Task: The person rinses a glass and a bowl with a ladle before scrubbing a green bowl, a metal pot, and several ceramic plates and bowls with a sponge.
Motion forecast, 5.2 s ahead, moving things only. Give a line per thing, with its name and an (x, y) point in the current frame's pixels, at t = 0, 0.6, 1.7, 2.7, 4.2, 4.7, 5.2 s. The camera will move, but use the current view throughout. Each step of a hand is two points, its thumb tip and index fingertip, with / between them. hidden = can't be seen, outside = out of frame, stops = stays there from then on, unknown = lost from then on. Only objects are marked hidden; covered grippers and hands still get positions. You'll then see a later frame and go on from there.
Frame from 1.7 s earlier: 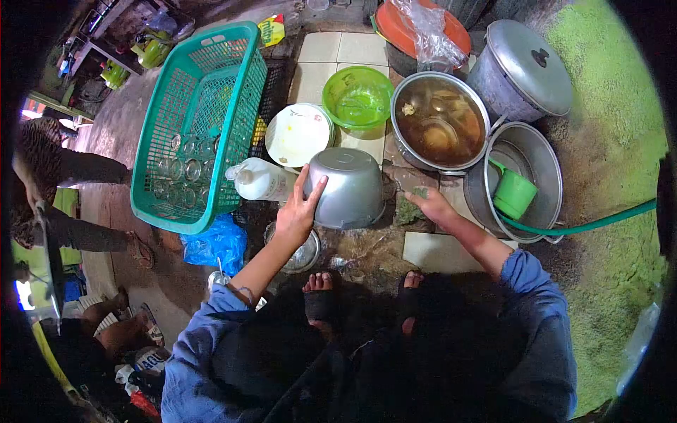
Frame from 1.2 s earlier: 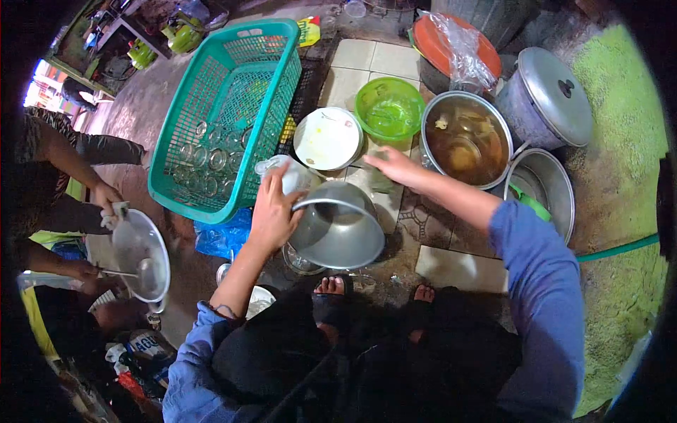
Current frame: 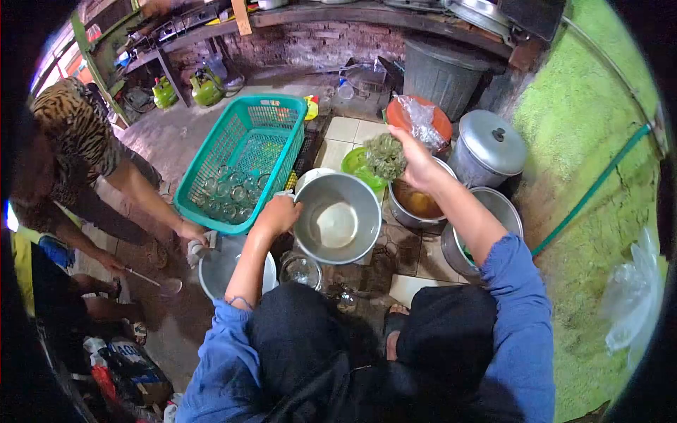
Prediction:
small metal pot: (336, 218) (401, 193) (383, 170) (392, 172) (386, 176) (392, 186) (407, 197)
green scrubbing sponge: (385, 157) (370, 235) (366, 207) (412, 184) (369, 214) (357, 203) (401, 179)
left hand: (301, 204)/(290, 209) (360, 174)/(355, 148) (347, 174)/(329, 147) (351, 172)/(341, 152) (337, 185)/(328, 158) (347, 196)/(343, 181) (372, 221)/(361, 187)
right hand: (388, 133)/(375, 138) (361, 254)/(374, 236) (367, 204)/(351, 202) (386, 204)/(390, 199) (373, 228)/(370, 225) (357, 214)/(354, 193) (401, 197)/(395, 184)

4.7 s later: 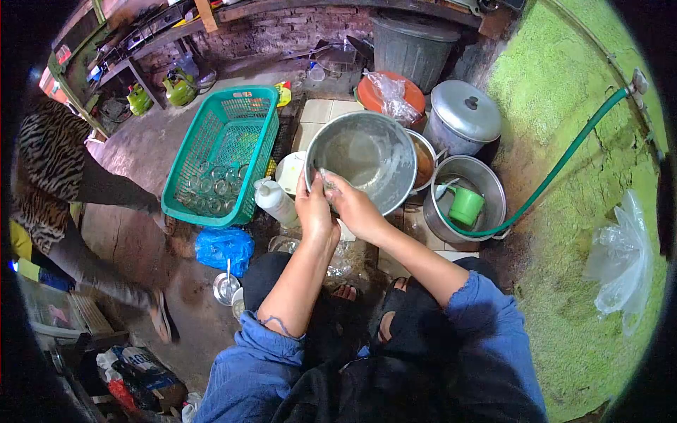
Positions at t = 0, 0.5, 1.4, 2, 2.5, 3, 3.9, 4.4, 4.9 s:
small metal pot: (361, 162) (382, 170) (357, 182) (361, 197) (364, 215) (358, 206) (366, 186) (347, 151) (355, 154)
green scrubbing sponge: (328, 182) (369, 154) (394, 158) (400, 154) (386, 178) (362, 165) (374, 162) (388, 177) (414, 179)
left hand: (318, 177)/(313, 162) (344, 198)/(331, 166) (326, 197)/(317, 171) (327, 187)/(323, 177) (361, 174)/(369, 174) (349, 180)/(359, 187) (347, 175)/(358, 188) (293, 153)/(314, 144) (306, 157)/(321, 154)
right hand: (328, 193)/(324, 172) (371, 172)/(364, 160) (390, 174)/(387, 169) (391, 162)/(399, 145) (377, 195)/(384, 172) (358, 173)/(363, 160) (364, 182)/(364, 153) (363, 202)/(354, 180) (414, 153)/(395, 154)

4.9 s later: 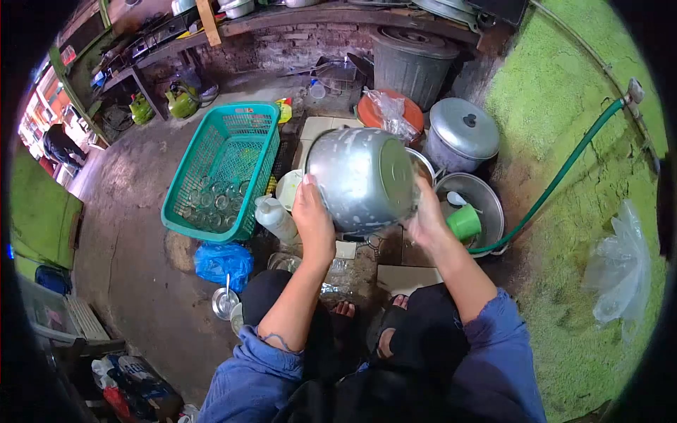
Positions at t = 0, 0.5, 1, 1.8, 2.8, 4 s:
small metal pot: (360, 180) (387, 206) (339, 188) (330, 170) (340, 163) (340, 163)
green scrubbing sponge: (414, 199) (396, 215) (379, 229) (423, 183) (449, 175) (447, 175)
left hand: (308, 178)/(323, 174) (378, 210)/(376, 210) (353, 198)/(343, 206) (349, 187)/(350, 177) (412, 202)/(409, 197) (406, 196)/(405, 193)
right hand: (414, 173)/(395, 174) (404, 176)/(387, 185) (376, 206)/(362, 207) (426, 174)/(414, 175) (455, 169)/(445, 170) (452, 169)/(443, 172)

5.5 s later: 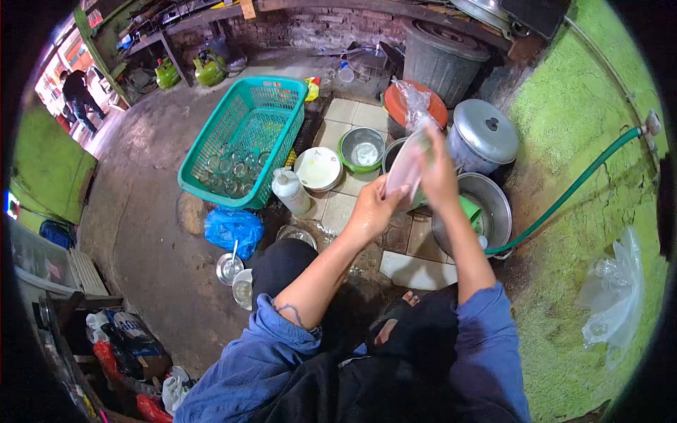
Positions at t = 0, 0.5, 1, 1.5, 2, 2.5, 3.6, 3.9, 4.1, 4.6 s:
green scrubbing sponge: (425, 135) (433, 154) (410, 164) (391, 191) (415, 162) (385, 188) (362, 202) (379, 161) (354, 190) (393, 173)
pink ceramic bowl with red logos: (405, 169) (395, 171) (381, 192) (341, 166) (404, 200) (377, 171) (358, 183) (381, 196) (385, 196) (367, 185)
left hand: (405, 188)/(408, 179) (401, 193)/(403, 183) (379, 178)/(391, 177) (336, 155)/(359, 148) (384, 188)/(396, 187) (336, 166)/(349, 160) (329, 176)/(368, 172) (358, 179)/(385, 173) (356, 183)/(382, 176) (336, 178)/(366, 167)
right hand: (418, 151)/(424, 127) (429, 150)/(427, 149) (397, 171)/(408, 153) (389, 209)/(375, 191) (407, 171)/(406, 159) (382, 207)/(374, 182) (355, 234)/(354, 204) (356, 193)/(366, 153) (343, 220)/(339, 179) (374, 200)/(380, 165)

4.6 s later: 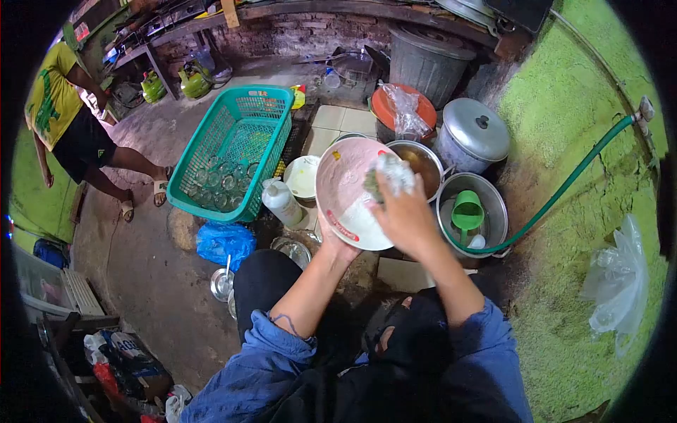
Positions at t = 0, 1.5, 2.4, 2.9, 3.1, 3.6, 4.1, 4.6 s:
green scrubbing sponge: (387, 178) (457, 172) (454, 181) (455, 178) (457, 180) (453, 185) (440, 182) (432, 184)
pink ceramic bowl with red logos: (364, 194) (383, 248) (376, 261) stops
left hand: (327, 187)/(358, 174) (363, 248)/(364, 250) (359, 266)/(354, 265) (405, 189)/(405, 190) (402, 202)/(399, 200) (396, 210)/(397, 206) (378, 181)/(375, 182) (315, 197)/(314, 187)
right hand: (369, 207)/(373, 171) (447, 176)/(455, 174) (447, 182)/(459, 176) (446, 180)/(456, 177) (449, 182)/(459, 178) (445, 187)/(454, 185) (430, 186)/(443, 183) (423, 188)/(436, 184)

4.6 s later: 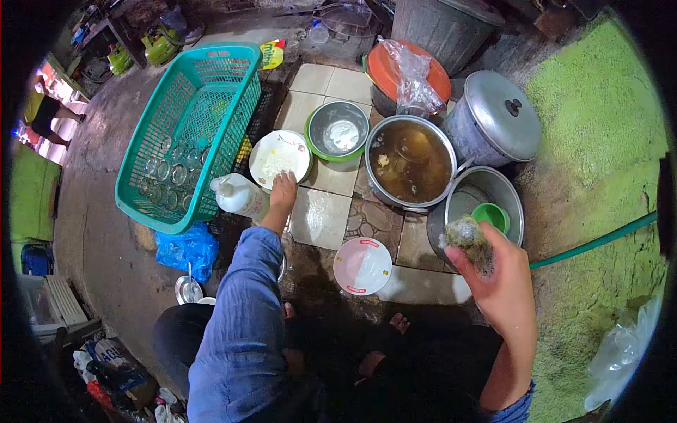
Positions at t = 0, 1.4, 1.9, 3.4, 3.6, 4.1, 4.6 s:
green scrubbing sponge: (468, 242) (454, 200) (378, 282) (518, 223) (484, 216) (394, 255) (512, 250)
white ceramic bowl with floral pattern: (279, 159) (316, 189) (407, 256) (387, 303) (400, 324) (367, 292) (388, 309)
left hand: (289, 185)/(288, 172) (305, 163)/(302, 176) (355, 279)/(360, 265) (255, 234)/(316, 201) (291, 257)/(334, 221) (271, 234)/(316, 205) (264, 238)/(315, 211)
right hand: (451, 250)/(473, 240) (445, 207)/(447, 197) (335, 316)/(337, 270) (483, 269)/(494, 212) (467, 259)/(476, 199) (372, 295)/(368, 248) (473, 283)/(500, 230)

